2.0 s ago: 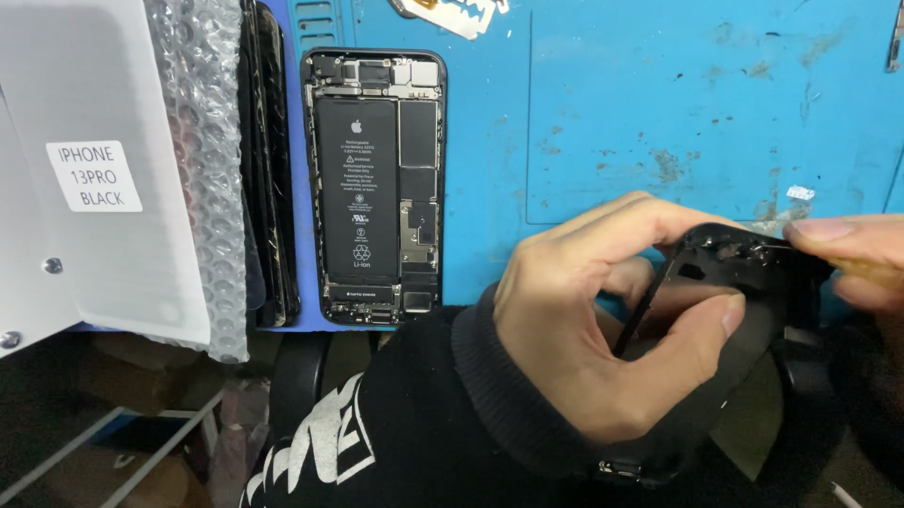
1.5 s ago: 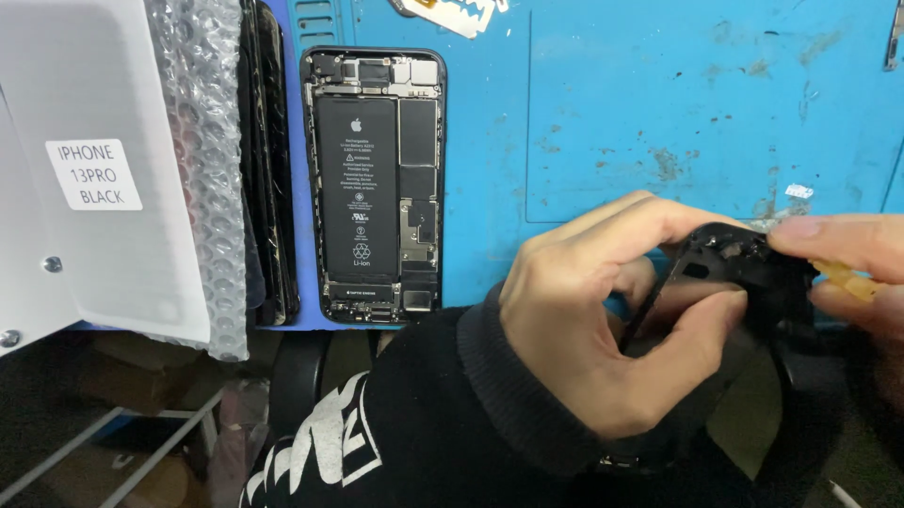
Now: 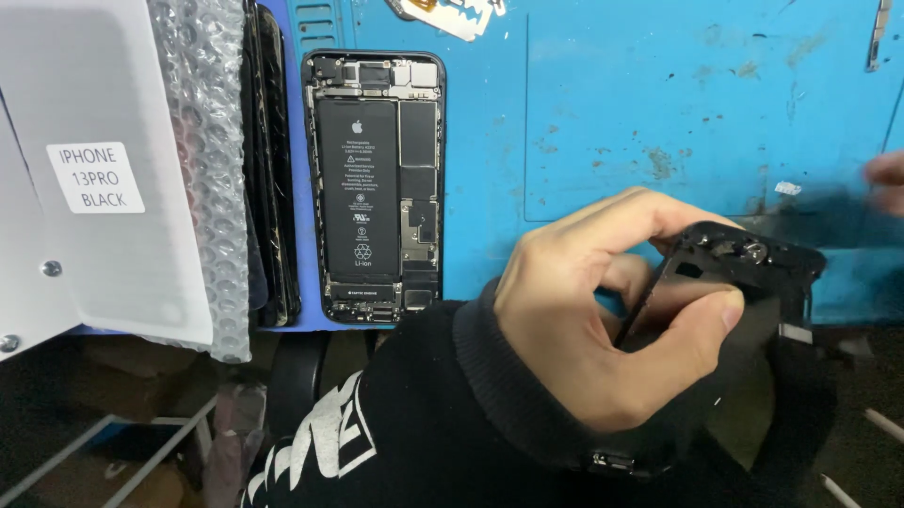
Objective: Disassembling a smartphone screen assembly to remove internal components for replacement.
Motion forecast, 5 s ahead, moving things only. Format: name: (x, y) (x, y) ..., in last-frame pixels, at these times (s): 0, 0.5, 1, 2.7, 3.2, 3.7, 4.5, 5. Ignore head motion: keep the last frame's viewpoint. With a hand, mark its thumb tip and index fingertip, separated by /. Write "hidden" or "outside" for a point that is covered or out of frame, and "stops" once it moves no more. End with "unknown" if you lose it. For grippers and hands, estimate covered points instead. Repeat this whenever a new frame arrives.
black phone screen assembly: (709, 346) (718, 357) (736, 370) (848, 342) (843, 344) (836, 310) outside outside
left hand: (728, 307)/(726, 263) (732, 312)/(724, 248) (748, 320)/(715, 236) (677, 279)/(695, 232) (684, 288)/(703, 240) (706, 299)/(710, 264) unknown

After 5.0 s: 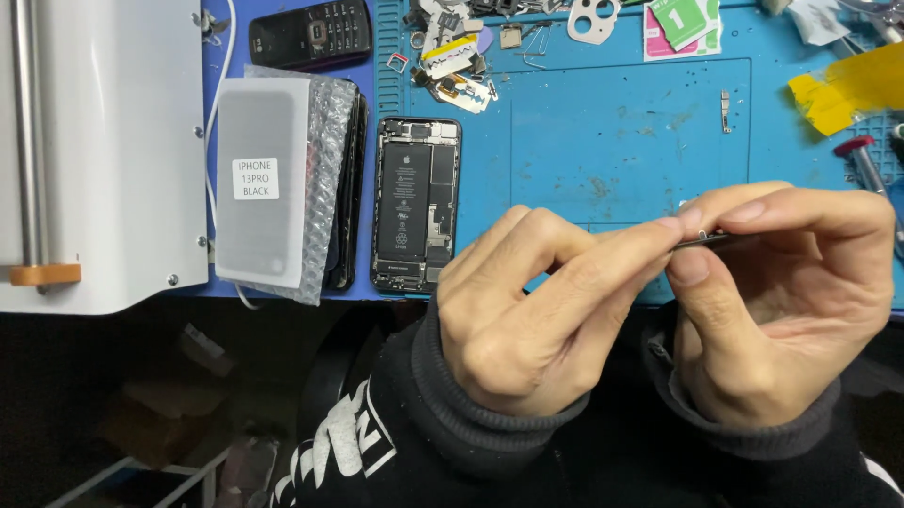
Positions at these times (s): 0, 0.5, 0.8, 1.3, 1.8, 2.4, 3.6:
black phone screen assembly: (699, 246) (713, 278) (732, 292) (650, 273) (660, 252) stops
left hand: (636, 255)/(664, 231) (646, 297)/(687, 265) (701, 309)/(741, 283) (630, 244)/(649, 199) (638, 224)/(634, 186) (646, 225)/(644, 209) (644, 232)/(644, 230)
right hand: (679, 253)/(745, 246) (677, 274)/(750, 267) (701, 284)/(766, 262) (652, 224)/(703, 152) (671, 202)/(708, 148) (669, 211)/(710, 161) (671, 218)/(709, 173)

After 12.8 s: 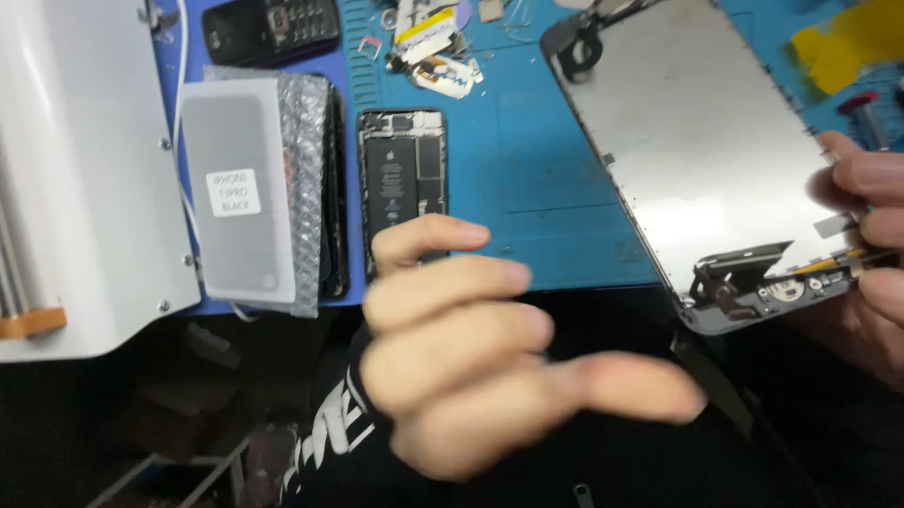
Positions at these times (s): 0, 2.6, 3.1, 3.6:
black phone screen assembly: (706, 162) (557, 166) (562, 184) (563, 188)
left hand: (693, 378)/(590, 366) (636, 224)/(562, 140) (645, 175)/(552, 153) (636, 179)/(562, 144)

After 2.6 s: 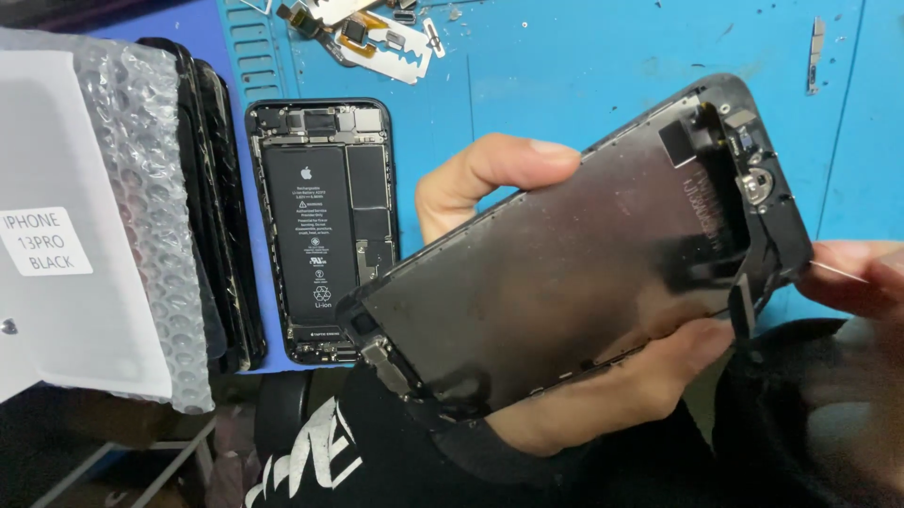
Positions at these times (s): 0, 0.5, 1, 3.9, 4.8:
black phone screen assembly: (572, 261) (578, 310) (579, 316) (596, 295) (595, 340)
thin white needle-tipped tool: hidden (813, 254) (788, 244) hidden hidden
left hand: (688, 388)/(587, 221) (719, 319)/(572, 268) (701, 320)/(591, 255) (719, 407)/(582, 221) (753, 393)/(611, 243)

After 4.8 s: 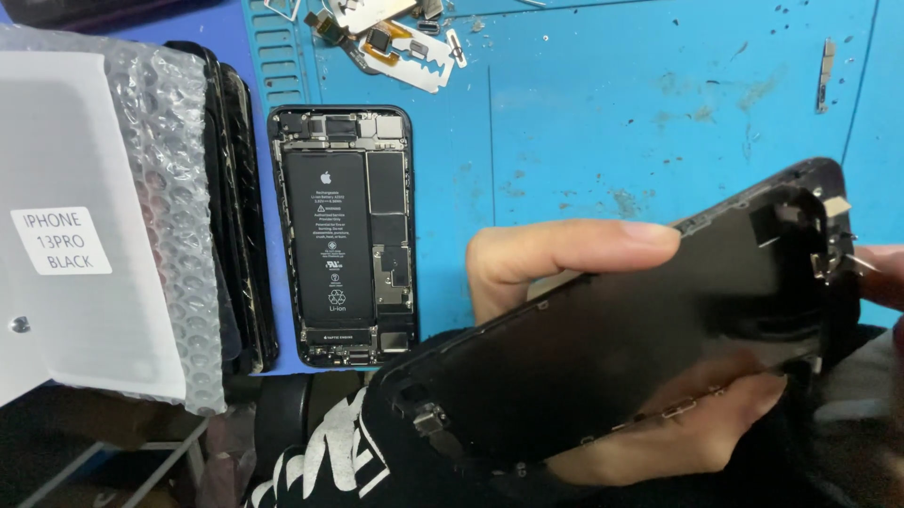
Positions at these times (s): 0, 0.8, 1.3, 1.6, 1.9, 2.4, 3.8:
black phone screen assembly: (614, 332) (621, 297) (649, 302) outside hidden outside outside
left hand: (771, 385)/(632, 237) (760, 393)/(643, 236) (801, 454)/(668, 212) unknown

